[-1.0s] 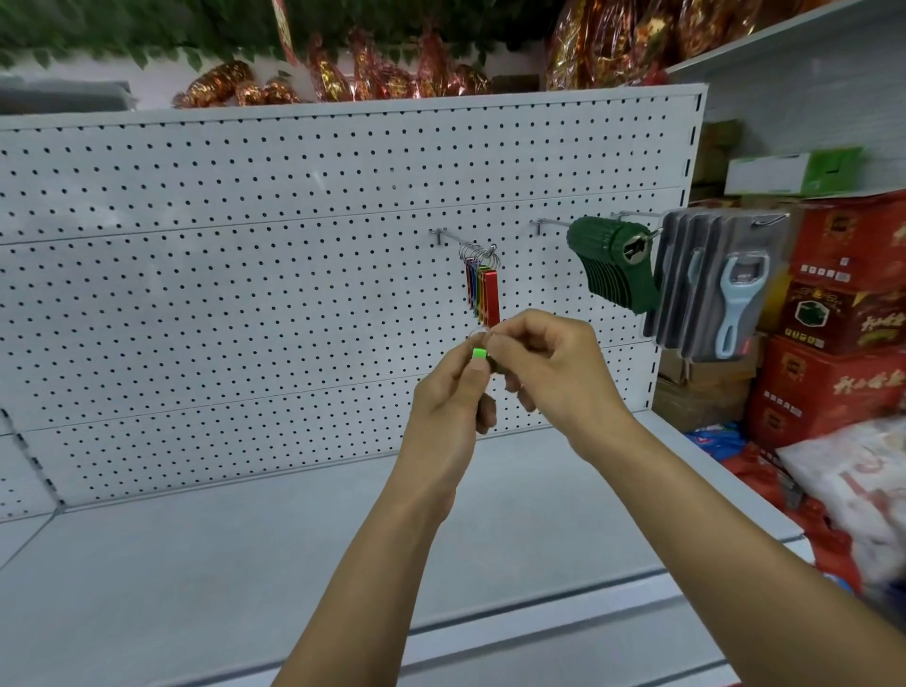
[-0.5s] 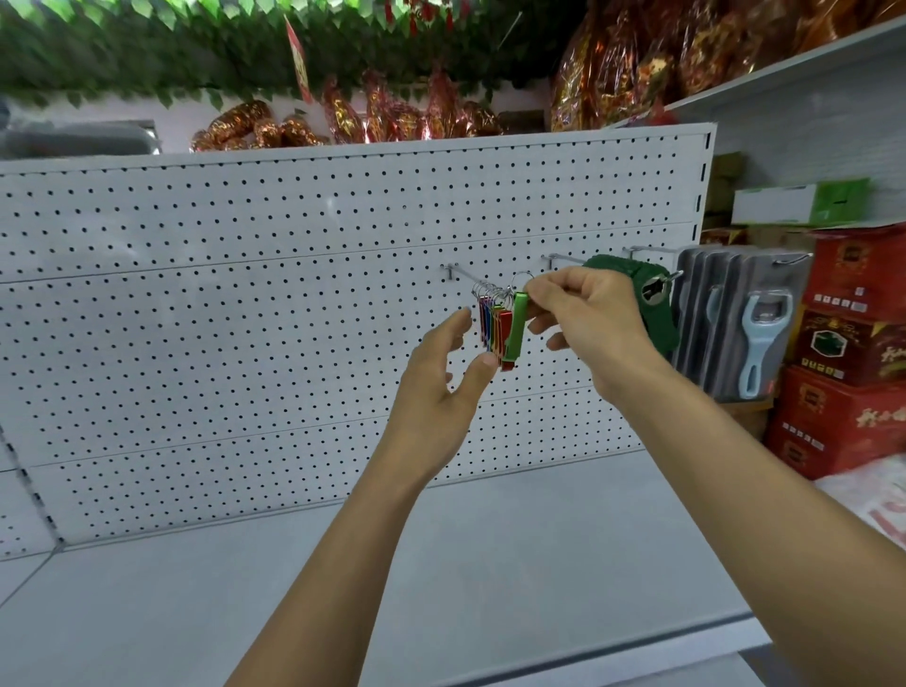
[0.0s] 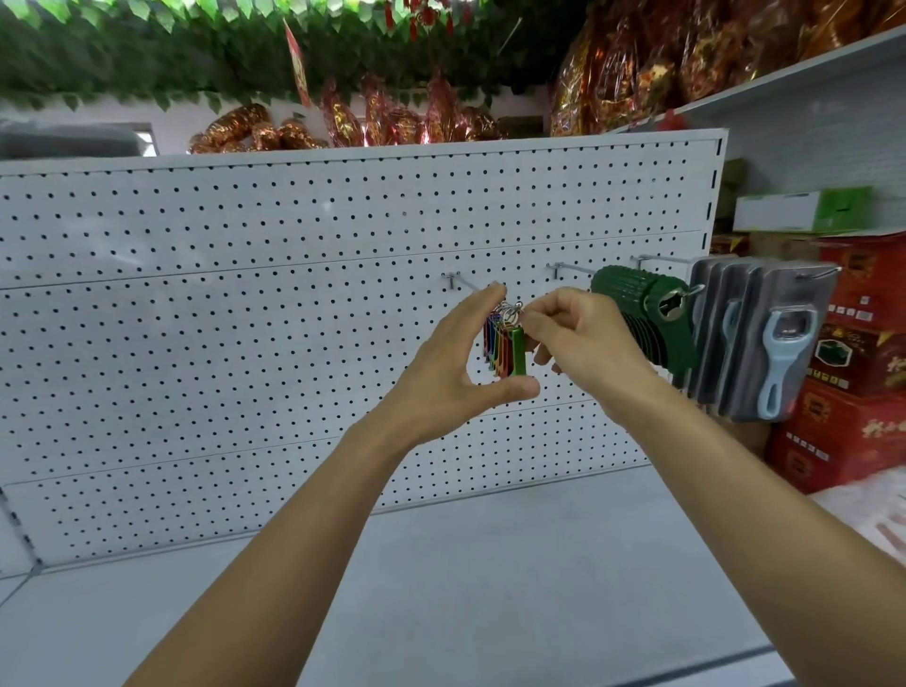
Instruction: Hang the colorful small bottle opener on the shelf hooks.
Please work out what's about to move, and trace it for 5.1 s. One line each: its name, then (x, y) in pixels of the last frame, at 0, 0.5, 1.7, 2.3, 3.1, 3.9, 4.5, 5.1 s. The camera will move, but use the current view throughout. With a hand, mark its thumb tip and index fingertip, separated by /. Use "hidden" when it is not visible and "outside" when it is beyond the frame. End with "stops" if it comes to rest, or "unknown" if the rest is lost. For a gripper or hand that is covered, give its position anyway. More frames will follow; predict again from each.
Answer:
small green keychain bottle opener: (520, 351) (524, 364) (501, 343) stops
stack of large dark green bottle openers: (651, 316) (651, 316) (651, 316) (651, 316) (639, 309) stops
left hand: (539, 385)/(501, 286) (529, 409)/(508, 289) (527, 362)/(505, 276) (696, 347)/(679, 263) (631, 313)/(633, 266) (667, 301)/(655, 248) (837, 313)/(808, 243) (769, 307)/(740, 252)
right hand: (526, 313)/(523, 320) (496, 326)/(513, 312) (538, 338)/(553, 308) (652, 339)/(703, 259) (635, 322)/(659, 269) (665, 329)/(680, 268) (873, 273)/(875, 224) (798, 273)/(773, 247)

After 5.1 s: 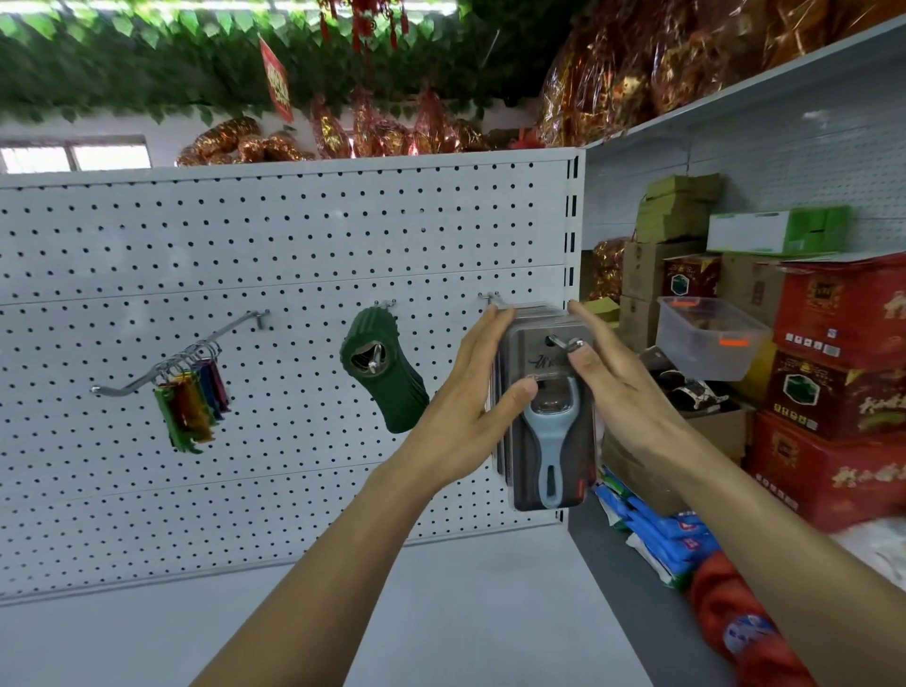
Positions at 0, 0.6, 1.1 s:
stack of packaged light blue openers: (546, 408) (531, 390) (537, 395)
left hand: (533, 379)/(509, 305) (522, 367)/(490, 296) (533, 382)/(495, 307)
right hand: (570, 337)/(567, 298) (554, 327)/(558, 290) (562, 345)/(562, 292)

